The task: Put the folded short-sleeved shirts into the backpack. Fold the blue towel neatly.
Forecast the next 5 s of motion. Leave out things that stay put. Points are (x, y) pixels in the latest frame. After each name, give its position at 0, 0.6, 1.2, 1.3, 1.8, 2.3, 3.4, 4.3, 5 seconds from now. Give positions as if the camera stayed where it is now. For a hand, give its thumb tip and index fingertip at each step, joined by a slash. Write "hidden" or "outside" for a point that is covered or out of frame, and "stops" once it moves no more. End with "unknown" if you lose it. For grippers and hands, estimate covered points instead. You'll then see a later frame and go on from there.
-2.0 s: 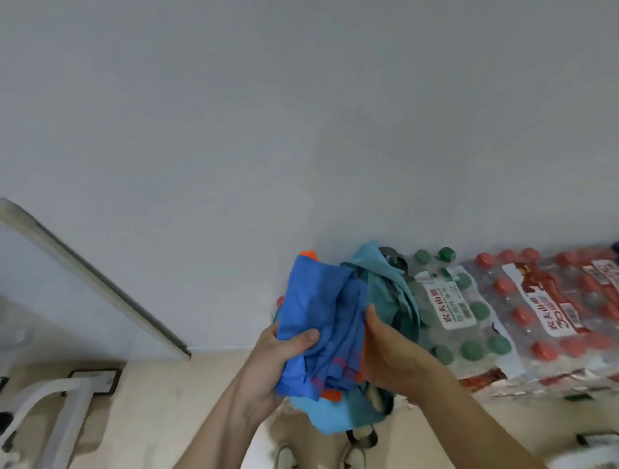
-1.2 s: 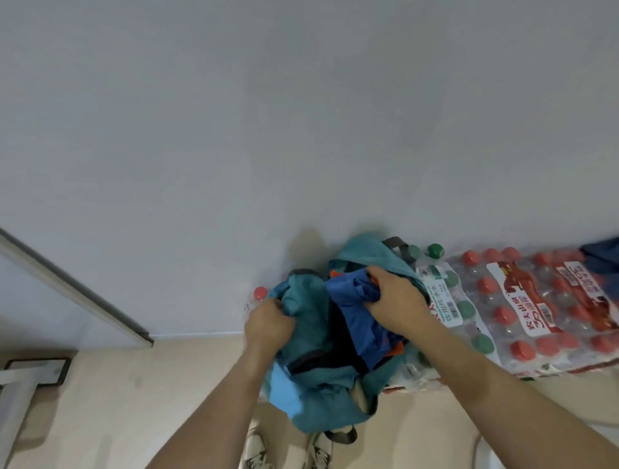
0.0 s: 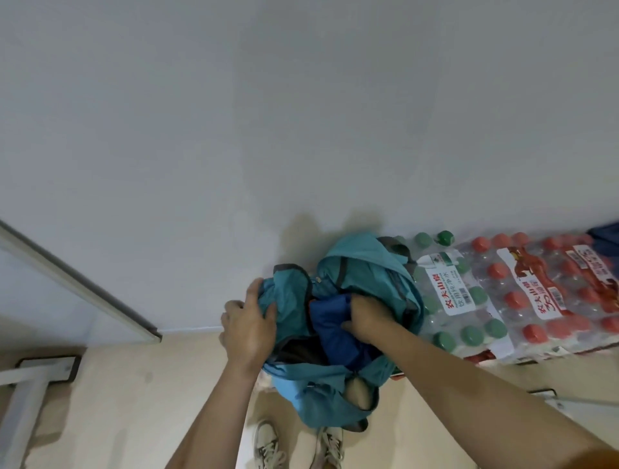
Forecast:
folded blue shirts with orange trim: (338, 329) (339, 309) (353, 329) stops
teal backpack: (334, 331) (338, 323) (354, 323) (357, 323) (371, 317) stops
blue towel: (606, 244) (606, 244) (606, 244) (606, 244) (606, 244) (606, 244) (606, 244) outside outside
left hand: (271, 301)/(261, 279) (356, 350)/(359, 319) (349, 346)/(358, 310) (349, 350)/(359, 318) (413, 321)/(426, 315) (536, 355)/(557, 361) outside outside outside
right hand: (345, 322)/(350, 306) (429, 285)/(407, 258) (447, 289)/(424, 267) (446, 290)/(423, 267) (455, 296)/(446, 276) (616, 342)/(613, 330) outside outside outside

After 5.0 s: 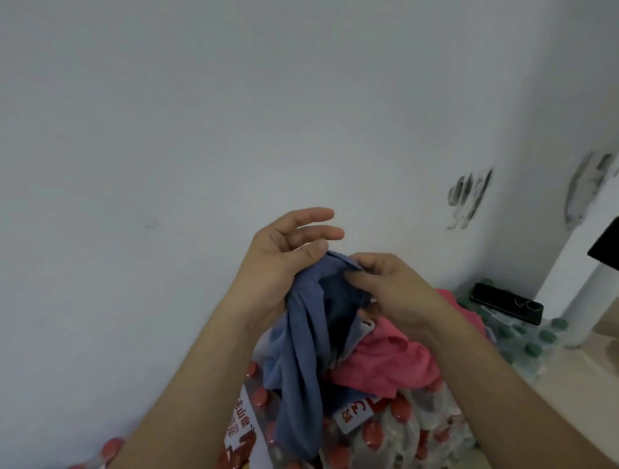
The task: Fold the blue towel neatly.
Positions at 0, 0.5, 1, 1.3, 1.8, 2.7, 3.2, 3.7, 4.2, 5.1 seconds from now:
blue towel: (309, 343) (312, 329) outside outside outside outside outside outside outside outside
left hand: (328, 241)/(334, 215) (232, 340)/(266, 314) outside outside outside outside outside outside outside outside
right hand: (343, 274)/(329, 279) (343, 186)/(347, 195) (235, 270)/(246, 298) outside/(182, 466) (233, 371)/(229, 366) outside outside outside outside (251, 449)/(268, 400)

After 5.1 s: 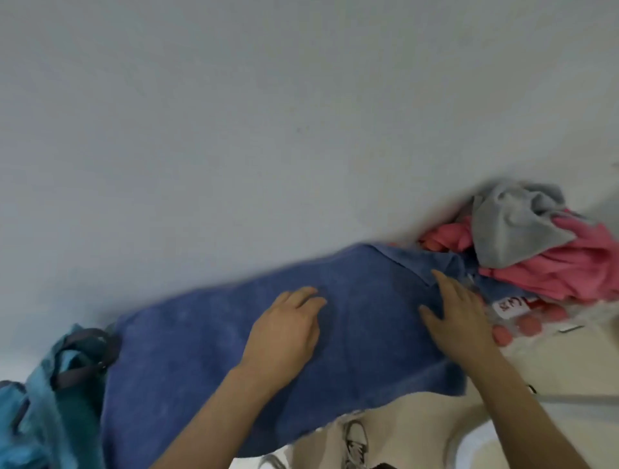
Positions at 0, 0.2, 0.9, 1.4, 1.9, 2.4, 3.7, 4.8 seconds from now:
blue towel: (285, 348) (285, 348) (325, 320) (334, 324) (325, 314) (311, 324) (269, 364) (272, 353)
left hand: (306, 329)/(319, 307) (383, 288)/(398, 274) (419, 224)/(411, 229) (409, 230)/(403, 233) (540, 326)/(509, 292) (477, 313)/(497, 307) outside/(198, 432) (139, 401)/(130, 376)
right hand: (422, 312)/(437, 278) (440, 306)/(449, 276) (451, 273)/(461, 274) (486, 304)/(506, 315) (486, 287)/(487, 298) (464, 267)/(459, 247) (217, 244)/(202, 236) (141, 325)/(144, 318)

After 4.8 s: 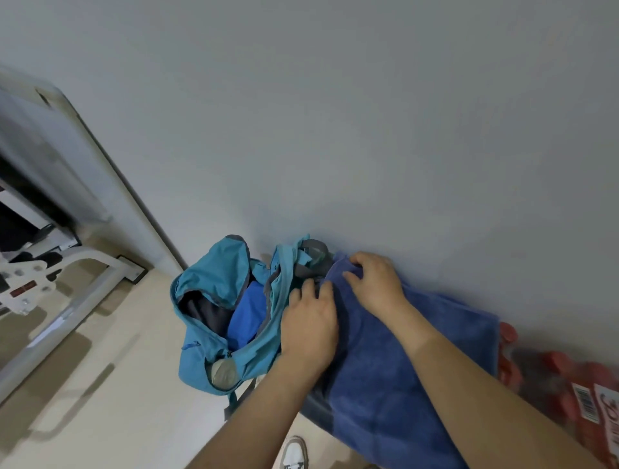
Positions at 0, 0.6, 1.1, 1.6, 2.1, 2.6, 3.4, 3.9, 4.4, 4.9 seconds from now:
blue towel: (401, 367) (413, 377) (443, 407) (482, 442) (495, 433) (498, 411) outside outside (524, 432) (529, 429)
left hand: (320, 326)/(322, 302) (368, 296)/(376, 274) (403, 318)/(420, 310) (474, 336)/(480, 328) (468, 297)/(475, 293) (547, 232)/(594, 200) outside outside (451, 289)/(451, 286) (452, 290)/(454, 291)
right hand: (347, 270)/(348, 265) (377, 280)/(379, 270) (417, 306)/(412, 299) (463, 309)/(480, 312) (490, 324)/(507, 309) (516, 361)/(516, 340) unknown

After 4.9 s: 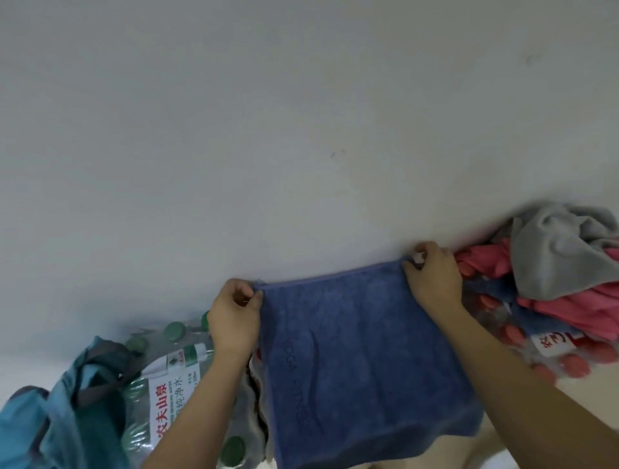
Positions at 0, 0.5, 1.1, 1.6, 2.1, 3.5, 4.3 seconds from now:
blue towel: (363, 366) (376, 356) (365, 366) (354, 353) (374, 384) (417, 373) (468, 359)
left hand: (257, 294)/(253, 297) (261, 331)/(274, 318) (272, 377)/(283, 384) (262, 347)/(281, 349) (343, 308)/(340, 303) (415, 314)/(418, 309) (397, 311)/(373, 328)
right hand: (410, 261)/(418, 252) (282, 348)/(280, 317) (254, 414)/(290, 381) (304, 462)/(306, 427) (407, 462)/outside (496, 417)/(494, 422) (544, 340)/(546, 323)

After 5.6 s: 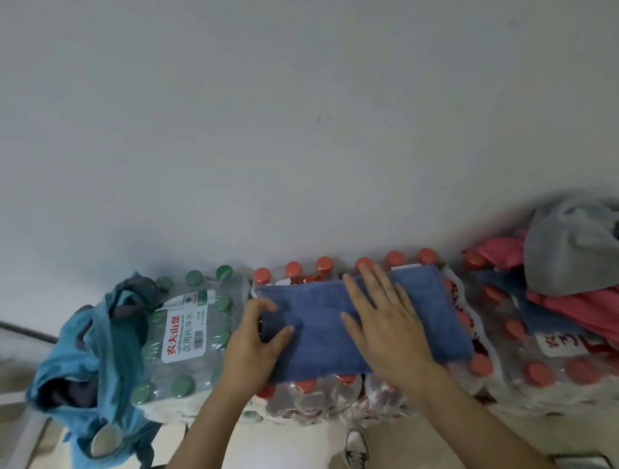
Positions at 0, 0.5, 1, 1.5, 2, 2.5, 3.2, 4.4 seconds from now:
blue towel: (360, 324) (331, 326) (262, 333) (302, 335) (296, 360) (273, 388) (278, 386) (282, 267)
left hand: (292, 327)/(279, 308) (257, 350)/(248, 304) (190, 347)/(177, 296) (278, 347)/(293, 275) (230, 381)/(217, 383) (255, 354)/(255, 356) (271, 325)/(266, 323) (262, 332)/(279, 284)
right hand: (347, 311)/(354, 283) (304, 336)/(313, 308) (238, 344)/(240, 303) (273, 331)/(272, 295) (274, 374)/(268, 385) (307, 352)/(299, 350) (313, 332)/(314, 333) (301, 319)/(295, 296)

